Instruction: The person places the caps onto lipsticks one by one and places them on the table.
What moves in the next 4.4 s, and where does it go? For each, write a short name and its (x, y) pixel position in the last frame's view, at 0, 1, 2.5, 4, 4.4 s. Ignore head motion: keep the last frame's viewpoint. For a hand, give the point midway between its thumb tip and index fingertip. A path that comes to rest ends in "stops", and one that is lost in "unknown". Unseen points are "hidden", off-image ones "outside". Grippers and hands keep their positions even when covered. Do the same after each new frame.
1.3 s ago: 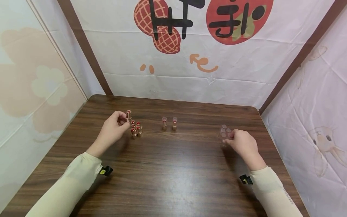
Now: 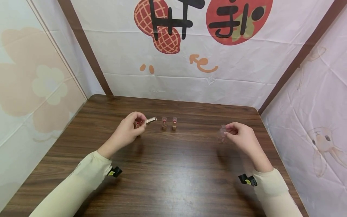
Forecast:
gold lipstick tube: (150, 121) (159, 123) (166, 126) (168, 128) (169, 129)
clear lipstick cap: (221, 132) (192, 122) (181, 124) (177, 127) (176, 128)
left hand: (138, 123) (150, 126) (156, 129) (160, 131) (160, 131)
right hand: (218, 131) (190, 122) (179, 124) (174, 128) (174, 128)

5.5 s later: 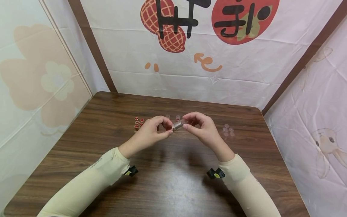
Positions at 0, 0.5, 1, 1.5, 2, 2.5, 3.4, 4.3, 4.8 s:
gold lipstick tube: (175, 127) (178, 126) (184, 123) (186, 123) stops
clear lipstick cap: (179, 124) (180, 123) (185, 119) (187, 118) stops
left hand: (166, 130) (163, 130) (152, 129) (145, 131) (139, 129) (131, 126) (129, 128) (131, 131) (132, 132)
right hand: (177, 123) (177, 119) (179, 117) (180, 116) (179, 117) (180, 118) (183, 117) (205, 118) (216, 122)

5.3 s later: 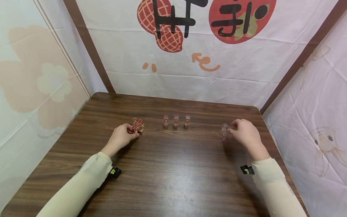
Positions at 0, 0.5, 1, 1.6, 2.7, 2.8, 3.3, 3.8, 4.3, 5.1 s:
gold lipstick tube: (134, 129) (126, 126) (127, 124) (139, 122) (143, 122) (144, 121) (147, 119) (153, 120) (159, 122) (165, 128)
clear lipstick cap: hidden (229, 134) (229, 134) (229, 134) (234, 120) (232, 119) (220, 118) (208, 120) (196, 123) (183, 128)
left hand: (129, 133) (122, 129) (123, 128) (131, 126) (135, 124) (136, 123) (140, 122) (144, 122) (149, 124) (156, 129)
right hand: (224, 127) (225, 131) (225, 132) (224, 134) (232, 119) (230, 118) (218, 118) (206, 120) (194, 123) (182, 127)

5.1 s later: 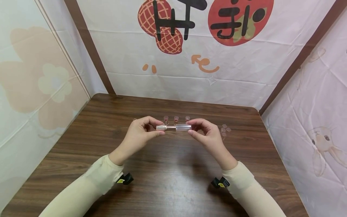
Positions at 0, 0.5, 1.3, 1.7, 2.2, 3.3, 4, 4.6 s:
clear lipstick cap: (183, 128) (180, 128) (179, 126) (175, 124) (173, 123) (168, 126) stops
left hand: (156, 130) (162, 130) (163, 129) (162, 130) (146, 129) (133, 130) stops
right hand: (182, 128) (178, 128) (177, 127) (172, 123) (168, 119) (159, 124) (158, 126) (158, 128)

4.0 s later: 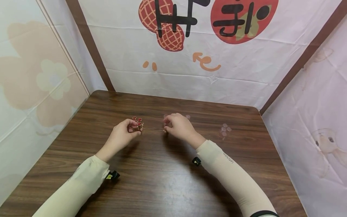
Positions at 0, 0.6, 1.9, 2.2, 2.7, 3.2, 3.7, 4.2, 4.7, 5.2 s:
gold lipstick tube: (140, 128) (140, 128) (140, 127) (139, 127) (140, 126) (139, 126) (139, 126) (136, 124) (141, 121) (149, 121)
clear lipstick cap: (224, 135) (224, 135) (224, 135) hidden hidden hidden (224, 134) (223, 133) (222, 133) (212, 128)
left hand: (132, 129) (132, 127) (132, 128) (133, 130) (134, 130) (135, 132) (134, 131) (132, 127) (135, 125) (140, 124)
right hand: (157, 125) (158, 126) (174, 121) (188, 119) (203, 119) (213, 124) (219, 133) (217, 135) (218, 136) (208, 128)

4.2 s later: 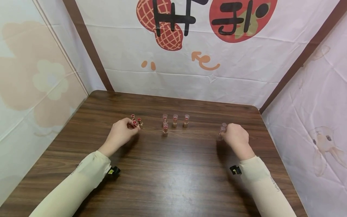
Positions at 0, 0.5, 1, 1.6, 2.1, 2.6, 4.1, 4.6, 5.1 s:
gold lipstick tube: (134, 124) (140, 121) (147, 121) (155, 122) (162, 124) (165, 125) (166, 127) (170, 124) (174, 126)
clear lipstick cap: (222, 133) (221, 133) (211, 127) (197, 125) (186, 124) (181, 125) (173, 125) (175, 122) (176, 122)
left hand: (131, 127) (133, 125) (138, 125) (147, 125) (153, 126) (156, 128) (159, 129) (157, 131) (145, 129)
right hand: (216, 135) (217, 136) (208, 128) (195, 125) (184, 124) (179, 126) (168, 126) (169, 120) (168, 121)

